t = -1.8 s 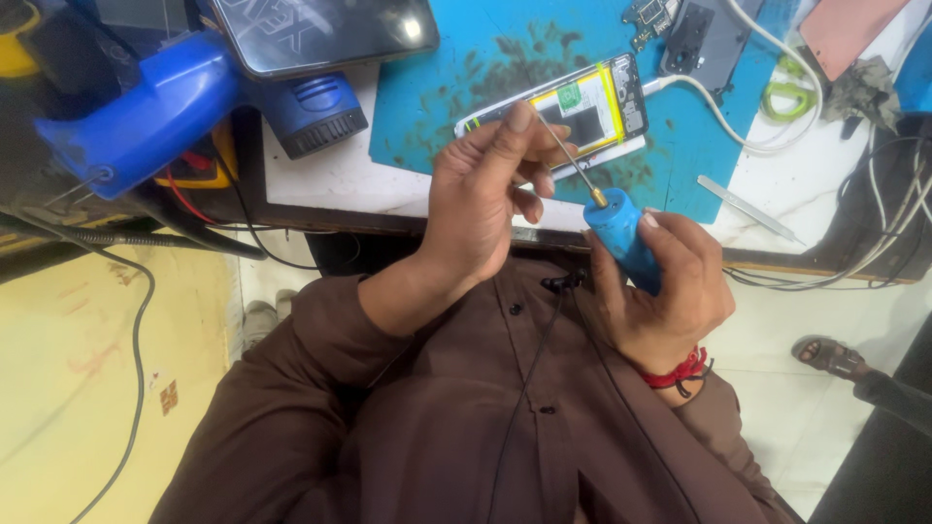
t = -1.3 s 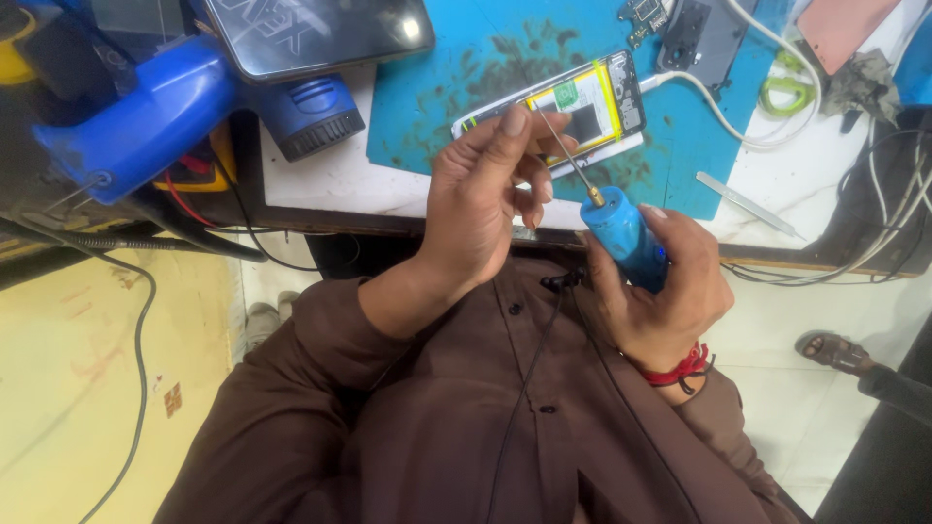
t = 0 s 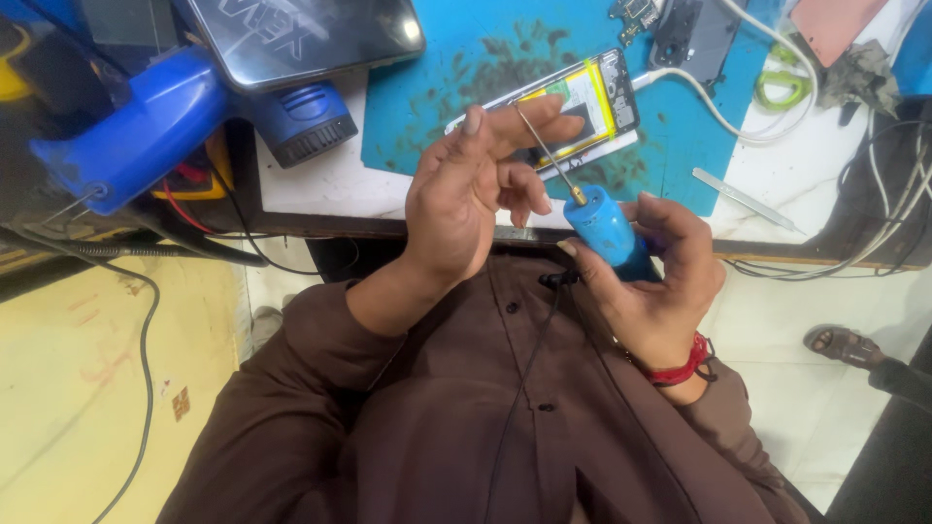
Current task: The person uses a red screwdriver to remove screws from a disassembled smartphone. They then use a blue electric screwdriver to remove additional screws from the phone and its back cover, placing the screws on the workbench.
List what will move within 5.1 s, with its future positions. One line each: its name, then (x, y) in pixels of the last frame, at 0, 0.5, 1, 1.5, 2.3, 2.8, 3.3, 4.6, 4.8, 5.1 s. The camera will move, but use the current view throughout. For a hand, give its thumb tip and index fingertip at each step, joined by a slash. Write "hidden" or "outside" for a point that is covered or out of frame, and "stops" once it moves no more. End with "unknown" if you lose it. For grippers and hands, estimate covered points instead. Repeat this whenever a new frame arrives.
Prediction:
blue electric screwdriver: (604, 229) (606, 228) (604, 231) (601, 232) (613, 199) (590, 184) (605, 173) (679, 158) (680, 158) (674, 153)
opened smartphone with yellow-edged battery: (561, 108) (561, 108) (561, 108) (561, 108) (548, 121) (547, 120) (548, 119) (537, 119) stops
white printed pad: (606, 147) (606, 147) (606, 147) (606, 147) (606, 147) (606, 147) (553, 169) (580, 93) stops
left hand: (465, 114)/(549, 110) (474, 119)/(549, 119) (512, 127)/(548, 134) (507, 124)/(533, 142) (514, 200)/(454, 94) (518, 196)/(455, 98) (509, 196)/(459, 101) (578, 200)/(566, 105) stops
right hand: (572, 245)/(647, 203) (581, 240)/(631, 208) (577, 242)/(632, 213) (574, 233)/(630, 210) (595, 214)/(623, 180) (598, 214)/(606, 165) (604, 193)/(612, 151) (677, 181)/(691, 130) (676, 184)/(690, 131) (667, 179)/(683, 122)

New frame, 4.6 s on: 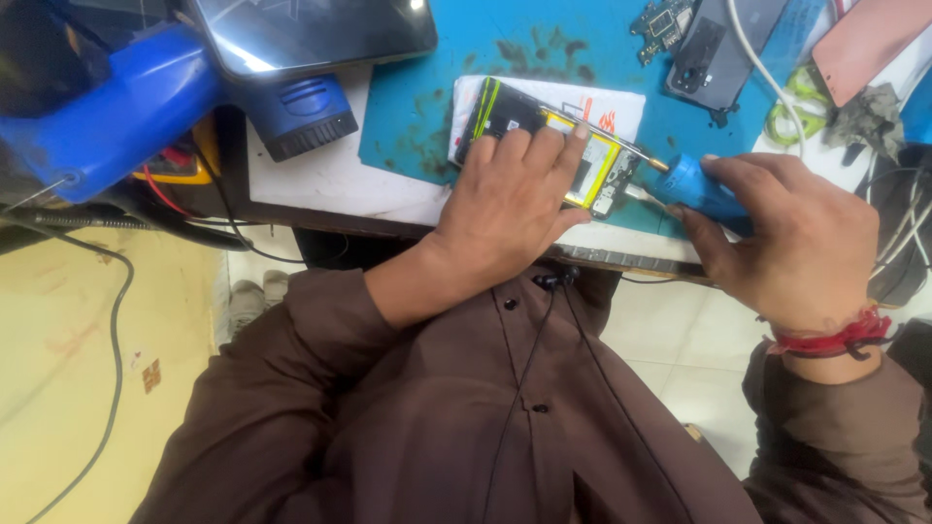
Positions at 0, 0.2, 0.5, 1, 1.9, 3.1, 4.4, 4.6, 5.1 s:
blue electric screwdriver: (693, 188) (694, 187) (689, 183) (670, 166) (649, 162) (600, 244) (612, 248) (613, 248) (620, 252)
opened smartphone with yellow-edged battery: (550, 134) (548, 136) (549, 136) (549, 137) (547, 140) (544, 159) stops
left hand: (586, 220)/(582, 123) (583, 218)/(581, 120) (584, 218)/(579, 121) (577, 216)/(584, 139) (570, 212)/(580, 142) (502, 195)/(464, 87) (497, 195)/(475, 98) stops
right hand: (688, 210)/(708, 161) (687, 213)/(707, 161) (680, 207)/(702, 153) (666, 193)/(686, 141) (648, 185)/(665, 138) (589, 259)/(610, 225) (611, 260)/(625, 231) (610, 258)/(627, 230) (614, 264)/(634, 235)

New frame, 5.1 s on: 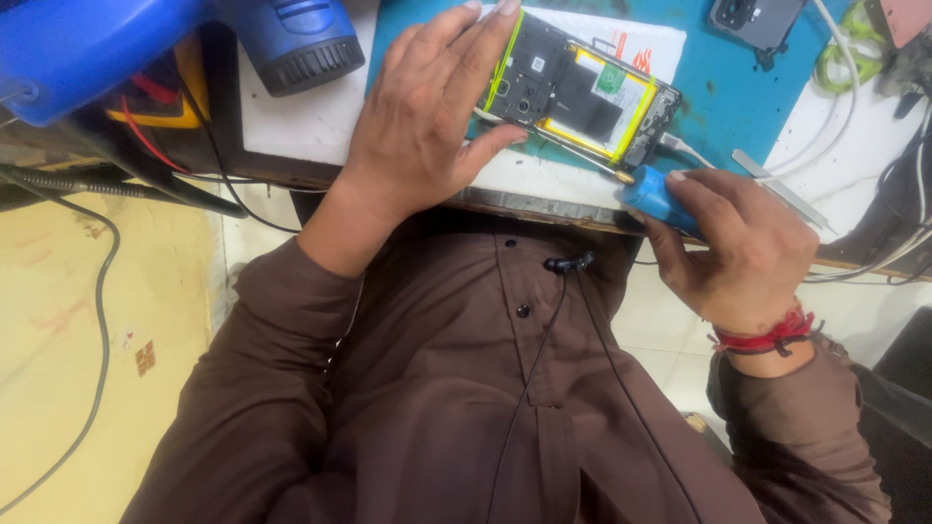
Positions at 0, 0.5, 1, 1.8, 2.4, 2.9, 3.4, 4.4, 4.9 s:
blue electric screwdriver: (655, 196) (666, 204) (674, 209) (683, 232) (661, 248) (646, 256) (627, 256) (714, 254) (731, 243)
opened smartphone with yellow-edged battery: (580, 93) (586, 92) (589, 91) (635, 81) (626, 80) (616, 85) (621, 84) (714, 67) (714, 67)
grey phone back cover: (757, 20) (757, 20) (757, 20) (757, 20) (757, 20) (757, 20) (757, 20) (757, 20) outside
left hand: (518, 140)/(499, 14) (516, 140)/(499, 13) (517, 138)/(496, 14) (550, 152)/(513, 61) (551, 153)/(502, 67) (550, 158)/(501, 63) (553, 158)/(505, 53) unknown
right hand: (647, 211)/(673, 176) (650, 214)/(686, 183) (668, 220)/(695, 193) (653, 234)/(705, 220) (637, 247)/(684, 239) (622, 256)/(668, 245) (605, 264)/(651, 246) (697, 261)/(726, 230) (714, 251)/(745, 221)

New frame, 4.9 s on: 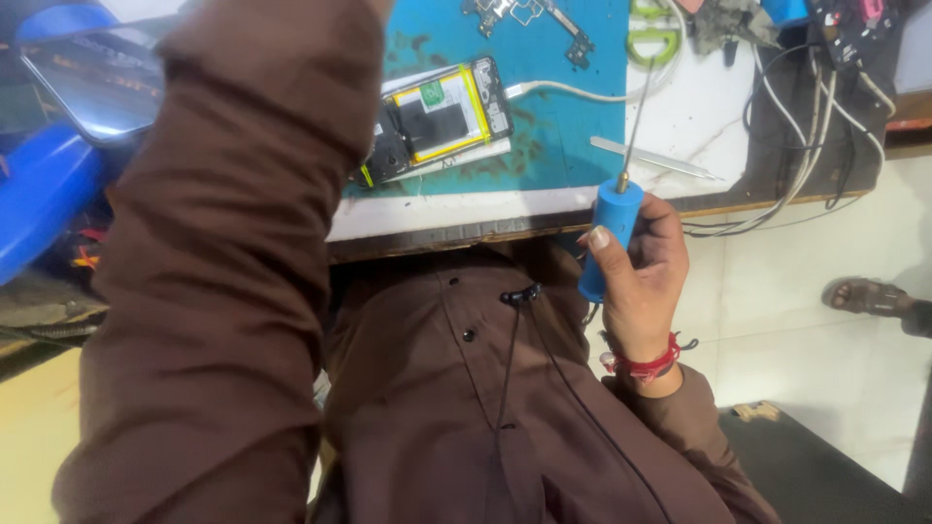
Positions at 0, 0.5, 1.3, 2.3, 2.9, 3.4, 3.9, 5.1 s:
blue electric screwdriver: (613, 223) (558, 197) (449, 185) (457, 194) (518, 157) (503, 105) (469, 164) (463, 201)
grey phone back cover: (444, 29) (356, 16) (410, 109) (410, 108) (395, 99) (448, 177) (427, 117) (410, 111)
right hand: (597, 234)/(622, 200) (537, 215)/(571, 173) (435, 200)/(457, 154) (445, 218)/(463, 177) (524, 153)/(512, 126) (497, 144)/(504, 75) (453, 182)/(473, 140) (451, 221)/(465, 183)

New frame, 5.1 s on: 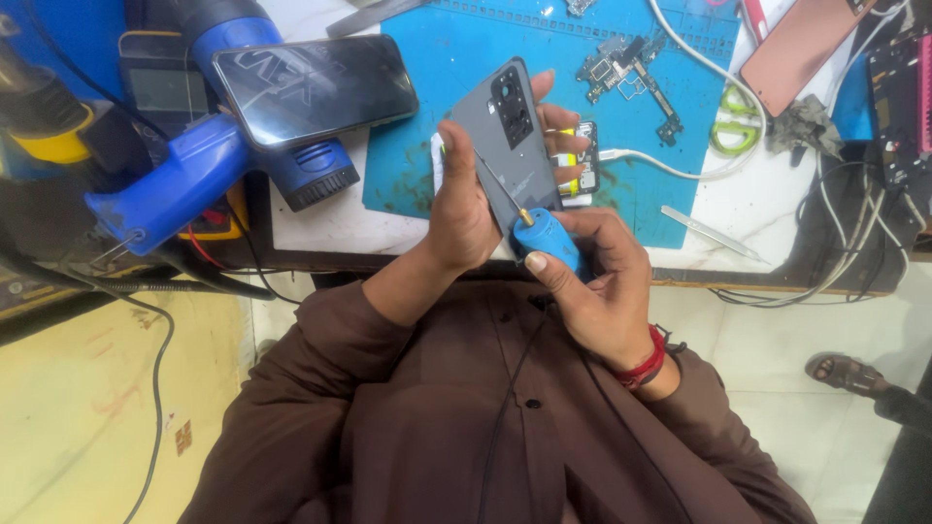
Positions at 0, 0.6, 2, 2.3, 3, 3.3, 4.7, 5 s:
blue electric screwdriver: (548, 242) (544, 250) (545, 273) (570, 264) (558, 270) (552, 267) stops
grey phone back cover: (505, 150) (494, 138) (463, 112) (441, 109) (449, 106) (451, 109) (473, 132) (474, 129)
left hand: (440, 132)/(547, 82) (413, 118)/(520, 73) (382, 127)/(453, 49) (344, 122)/(428, 43) (306, 93)/(447, 46) (302, 89)/(449, 45) (349, 86)/(492, 58) (349, 81)/(491, 56)
right hand: (534, 258)/(553, 226) (531, 269)/(551, 237) (535, 289)/(552, 259) (554, 281)/(573, 252) (543, 287)/(563, 257) (538, 284)/(557, 256) stops

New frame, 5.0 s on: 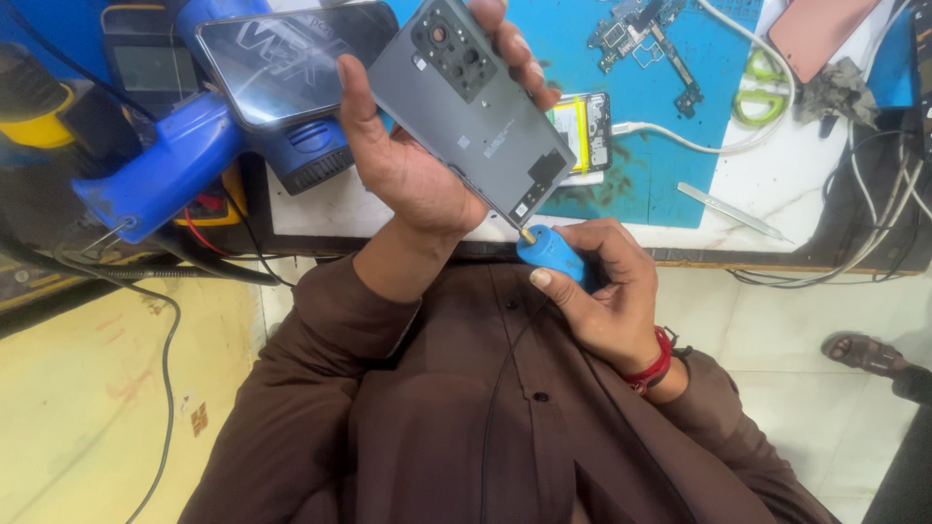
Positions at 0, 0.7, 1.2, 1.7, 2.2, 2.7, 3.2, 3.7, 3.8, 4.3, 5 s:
blue electric screwdriver: (552, 253) (549, 254) (573, 256) (581, 264) (578, 263) (578, 267) (594, 264) (579, 242) (591, 252) (594, 257) (580, 265)
grey phone back cover: (472, 114) (479, 118) (453, 105) (426, 97) (423, 97) (423, 96) (423, 96) (447, 118) (429, 105) (415, 95) (410, 94)
left hand: (336, 64)/(489, 33) (351, 79)/(503, 58) (314, 62)/(464, 38) (274, 58)/(403, 25) (279, 61)/(395, 24) (278, 63)/(393, 25) (276, 75)/(399, 25) (360, 108)/(492, 65) (329, 96)/(467, 47) (300, 90)/(436, 36) (296, 99)/(426, 31)
right hand: (538, 274)/(558, 240) (534, 273)/(559, 241) (557, 273)/(582, 241) (565, 278)/(596, 247) (559, 278)/(593, 246) (559, 281)/(591, 251) (562, 281)/(601, 236) (554, 265)/(584, 207) (563, 264)/(603, 221) (570, 264)/(612, 238) (556, 275)/(597, 247)

